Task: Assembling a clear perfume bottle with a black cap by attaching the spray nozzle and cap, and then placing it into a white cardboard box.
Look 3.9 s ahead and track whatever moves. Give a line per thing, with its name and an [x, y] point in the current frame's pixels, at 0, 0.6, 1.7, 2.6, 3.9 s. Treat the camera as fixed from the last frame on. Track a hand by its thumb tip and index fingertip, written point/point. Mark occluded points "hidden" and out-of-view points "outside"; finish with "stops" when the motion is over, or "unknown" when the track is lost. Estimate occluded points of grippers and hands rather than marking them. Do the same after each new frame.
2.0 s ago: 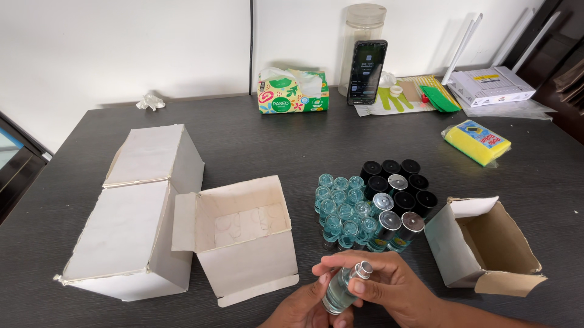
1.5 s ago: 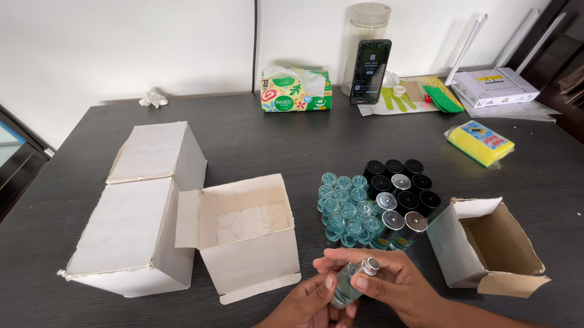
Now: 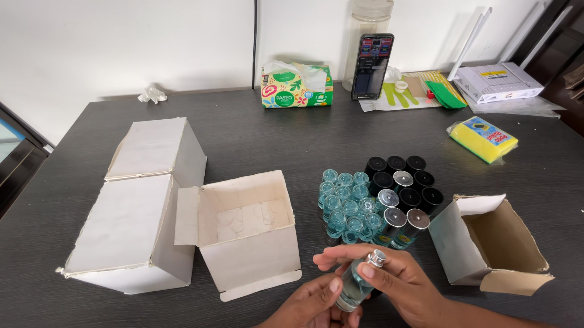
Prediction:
clear glass perfume bottle with silver spray nozzle: [358, 282] [358, 288] [369, 295] stops
left hand: [340, 279]/[363, 286] [339, 279]/[366, 278] [352, 301]/[366, 275] [348, 289]/[367, 281] [341, 280]/[366, 282]
right hand: [362, 264]/[328, 253] [361, 270]/[327, 258] [358, 273]/[330, 275] [355, 284]/[328, 275] [372, 256]/[331, 280]

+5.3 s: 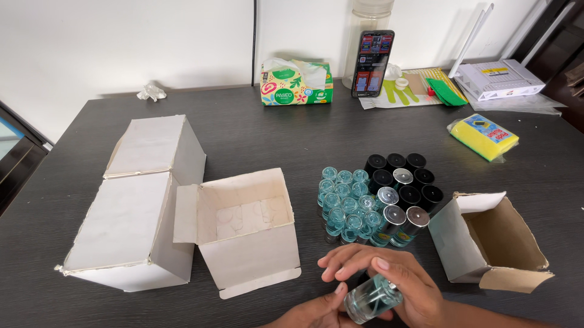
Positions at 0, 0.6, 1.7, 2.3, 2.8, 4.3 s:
left hand: [346, 284]/[376, 293] [349, 294]/[371, 297] [354, 303]/[364, 268] [350, 293]/[378, 310] [351, 300]/[369, 286] [353, 309]/[352, 252]
right hand: [377, 261]/[338, 278] [374, 266]/[336, 285] [380, 252]/[338, 280] [390, 255]/[342, 289] [360, 268]/[338, 282] [373, 264]/[337, 288]

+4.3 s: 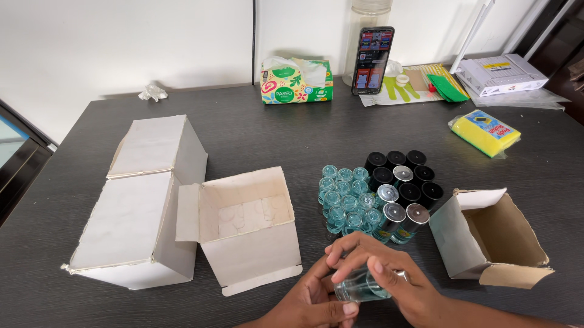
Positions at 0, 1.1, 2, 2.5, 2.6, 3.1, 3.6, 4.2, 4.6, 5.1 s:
left hand: [354, 304]/[353, 248] [344, 285]/[359, 258] [348, 292]/[353, 264] [345, 280]/[361, 274] [342, 271]/[368, 286] [341, 275]/[361, 291] [341, 270]/[361, 286] [340, 280]/[355, 264] [343, 280]/[348, 259] [343, 273]/[365, 277]
right hand: [373, 259]/[337, 283] [376, 260]/[339, 291] [370, 275]/[344, 291] [375, 263]/[342, 294] [374, 259]/[340, 290] [373, 267]/[333, 293] [364, 285]/[334, 297] [354, 285]/[331, 289] [361, 259]/[335, 272] [370, 260]/[343, 289]

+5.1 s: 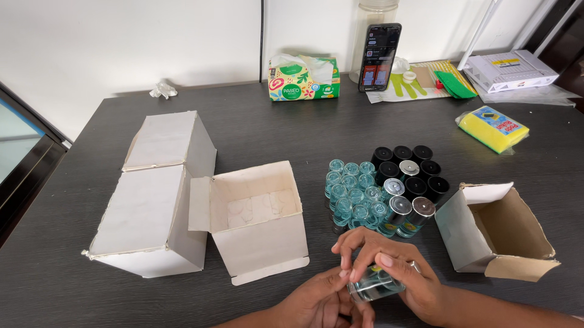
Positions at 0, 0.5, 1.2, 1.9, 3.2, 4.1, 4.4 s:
left hand: [352, 269]/[373, 273] [356, 278]/[367, 276] [360, 286]/[365, 260] [354, 276]/[367, 268] [354, 276]/[358, 260] [352, 267]/[362, 268] [355, 275]/[362, 270]

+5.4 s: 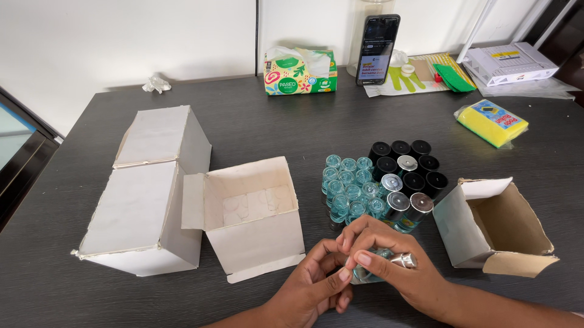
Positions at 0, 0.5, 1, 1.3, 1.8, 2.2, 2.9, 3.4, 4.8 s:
left hand: [347, 269]/[350, 256] [344, 263]/[353, 257] [347, 265]/[362, 256] [342, 259]/[353, 259] [342, 261]/[353, 255] [343, 262]/[351, 255] [346, 265]/[353, 257] [351, 271]/[354, 252] [344, 266]/[361, 268]
right hand: [360, 254]/[350, 270] [385, 241]/[355, 280] [388, 241]/[356, 281] [373, 243]/[351, 272] [370, 249]/[346, 266] [370, 249]/[346, 263] [387, 236]/[351, 262] [373, 240]/[348, 261] [376, 249]/[355, 270]

